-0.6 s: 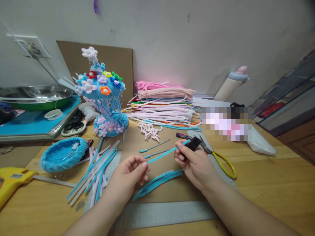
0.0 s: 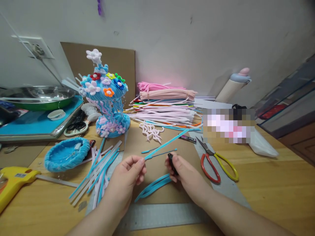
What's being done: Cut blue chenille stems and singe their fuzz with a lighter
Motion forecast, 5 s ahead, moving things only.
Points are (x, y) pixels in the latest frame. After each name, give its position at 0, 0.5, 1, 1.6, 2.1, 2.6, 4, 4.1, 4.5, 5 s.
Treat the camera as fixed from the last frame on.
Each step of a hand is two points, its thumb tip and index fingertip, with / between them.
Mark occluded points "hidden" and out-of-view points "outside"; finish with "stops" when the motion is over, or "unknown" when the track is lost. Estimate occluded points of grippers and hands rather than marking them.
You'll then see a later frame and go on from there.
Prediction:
black lighter: (172, 163) (167, 166) (171, 164) (172, 162) (171, 164) (171, 165) (172, 165) (172, 166) (169, 169) (164, 171)
blue chenille stem: (166, 144) (168, 147) (164, 147) (168, 150) (171, 153) (173, 154) (175, 153) (175, 153) (178, 162) (165, 145)
left hand: (147, 159)/(144, 166) (151, 164)/(149, 169) (151, 163)/(148, 168) (153, 165)/(150, 171) (154, 166)/(151, 174) (152, 164)/(151, 173) (152, 163)/(153, 172) (151, 164)/(152, 172) (149, 162)/(148, 168) (142, 159)/(144, 164)
right hand: (174, 154)/(166, 164) (163, 166)/(164, 172) (164, 163)/(168, 165) (168, 162)/(171, 165) (165, 164)/(166, 166) (164, 164)/(165, 165) (164, 166)/(165, 165) (165, 166)/(166, 165) (159, 172)/(163, 168) (160, 167)/(157, 173)

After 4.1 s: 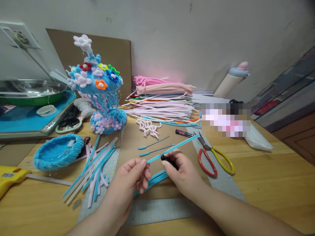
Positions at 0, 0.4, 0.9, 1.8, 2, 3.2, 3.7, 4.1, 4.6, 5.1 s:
black lighter: (169, 161) (166, 164) (161, 167) (166, 170) (165, 171) (158, 178) (161, 187) (164, 195) (187, 137) (173, 152)
blue chenille stem: (172, 148) (175, 157) (162, 140) (161, 139) (160, 144) (169, 161) (169, 161) (169, 161) (168, 165) (160, 154)
left hand: (148, 160)/(149, 169) (145, 158)/(144, 165) (139, 155)/(140, 161) (137, 155)/(137, 159) (140, 155)/(140, 162) (153, 175)/(152, 178) unknown
right hand: (162, 161)/(163, 161) (156, 168)/(160, 164) (156, 163)/(154, 169) (166, 170)/(163, 173) (163, 173)/(161, 176) (155, 190)/(150, 182) (157, 212)/(152, 216) (155, 195)/(152, 190) (180, 139)/(178, 137) (171, 153)/(165, 153)

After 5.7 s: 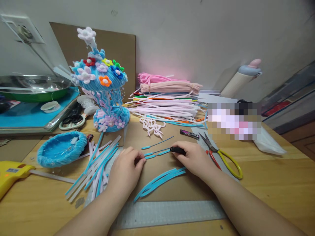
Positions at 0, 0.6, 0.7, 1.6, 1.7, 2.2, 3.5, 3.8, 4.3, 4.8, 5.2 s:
black lighter: (178, 151) (179, 149) (180, 148) (174, 160) (173, 161) (172, 161) (171, 163) (172, 162) (171, 164) (169, 167) (181, 160)
blue chenille stem: (162, 153) (164, 153) (164, 152) (172, 148) (172, 147) (175, 150) (174, 148) (175, 150) (178, 151) (174, 147) (171, 158)
left hand: (143, 159)/(144, 161) (145, 159)/(147, 160) (145, 159)/(148, 161) (149, 160)/(146, 161) (149, 159)/(147, 161) (151, 160)/(148, 162) (151, 163)/(148, 163) (152, 163)/(148, 163) (153, 162)/(148, 161) (150, 160)/(145, 160) (145, 167)/(147, 169)
right hand: (177, 152)/(171, 152) (172, 149)/(171, 151) (172, 147)/(174, 152) (167, 160)/(169, 165) (166, 161)/(168, 165) (166, 161)/(163, 164) (166, 163)/(169, 171) (166, 162)/(169, 170) (165, 164)/(163, 169) (160, 169)/(166, 174) (170, 161)/(175, 165)

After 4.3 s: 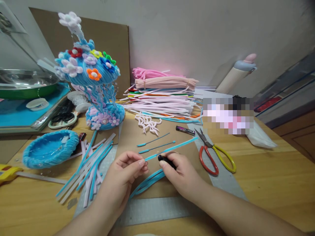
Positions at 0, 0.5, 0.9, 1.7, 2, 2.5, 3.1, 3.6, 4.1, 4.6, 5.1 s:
black lighter: (166, 161) (164, 165) (176, 157) (177, 149) (168, 154) (170, 175) (182, 160) (186, 155) (185, 157) (184, 156) (211, 150)
blue chenille stem: (171, 148) (167, 145) (163, 156) (165, 154) (155, 155) stops
blue chenille stem: hidden hidden hidden (165, 175) (165, 175) (157, 181) (161, 165) (161, 157) (162, 160) (159, 157) (160, 145)
left hand: (148, 160)/(142, 160) (144, 158)/(139, 158) (140, 165)/(142, 167) (147, 187)/(148, 190) (148, 188)/(148, 188) (142, 190)/(143, 191) (142, 172)/(143, 174) (141, 165)/(141, 164) (140, 164)/(141, 165) (137, 159)/(138, 157) (133, 151)/(131, 156)
right hand: (160, 162)/(158, 166) (155, 167)/(161, 172) (164, 159)/(170, 162) (177, 152)/(171, 150) (170, 155)/(163, 153) (173, 178)/(167, 177) (179, 164)/(176, 164) (177, 159)/(177, 159) (177, 160)/(177, 161) (175, 160)/(174, 160) (213, 152)/(191, 152)

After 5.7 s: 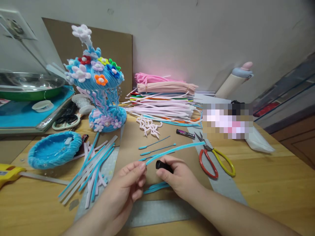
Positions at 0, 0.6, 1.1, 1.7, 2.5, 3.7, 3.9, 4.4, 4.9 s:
black lighter: (164, 167) (166, 166) (166, 167) (166, 167) (166, 168) (174, 171) (177, 166) (172, 164) (175, 179)
blue chenille stem: (173, 150) (176, 151) (177, 153) (175, 153) (173, 152) (162, 167) (160, 168) (158, 161) (158, 158)
left hand: (148, 164)/(146, 172) (148, 165)/(146, 173) (149, 166)/(147, 175) (147, 163)/(145, 173) (146, 162)/(146, 173) (139, 170)/(137, 177) (132, 168)/(131, 175) (139, 188)/(141, 193) (148, 198)/(148, 196)
right hand: (155, 170)/(160, 174) (159, 166)/(159, 172) (158, 166)/(157, 171) (158, 168)/(159, 172) (159, 169)/(161, 174) (164, 175)/(174, 178) (176, 169)/(173, 168) (177, 167)/(169, 164) (177, 179)/(170, 179)

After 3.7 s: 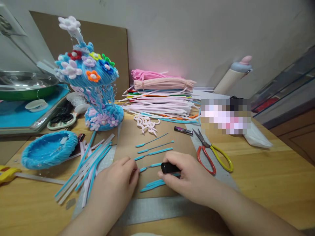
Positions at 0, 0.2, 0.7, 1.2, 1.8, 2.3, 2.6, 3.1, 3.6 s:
black lighter: (170, 168) (173, 164) (170, 162) (172, 176) (174, 173) (193, 174) (160, 166) (166, 168) (165, 168)
blue chenille stem: (158, 165) (155, 166) (154, 159) (154, 156) stops
blue chenille stem: (157, 182) (157, 182) (157, 182) (157, 183) (158, 174) (161, 142) (166, 144) (167, 147) (169, 148)
left hand: (135, 169)/(134, 176) (129, 167)/(128, 173) (136, 187)/(138, 191) (144, 196)/(145, 194) (143, 179)/(145, 185) (138, 161)/(135, 168) (144, 164)/(139, 172) (146, 166)/(142, 174) (147, 167)/(142, 177)
right hand: (160, 173)/(170, 175) (173, 167)/(170, 166) (174, 164)/(166, 162) (174, 177)/(167, 177) (175, 175)/(168, 175) (177, 183)/(176, 174) (153, 168)/(154, 172) (159, 167)/(163, 163) (158, 167)/(165, 165)

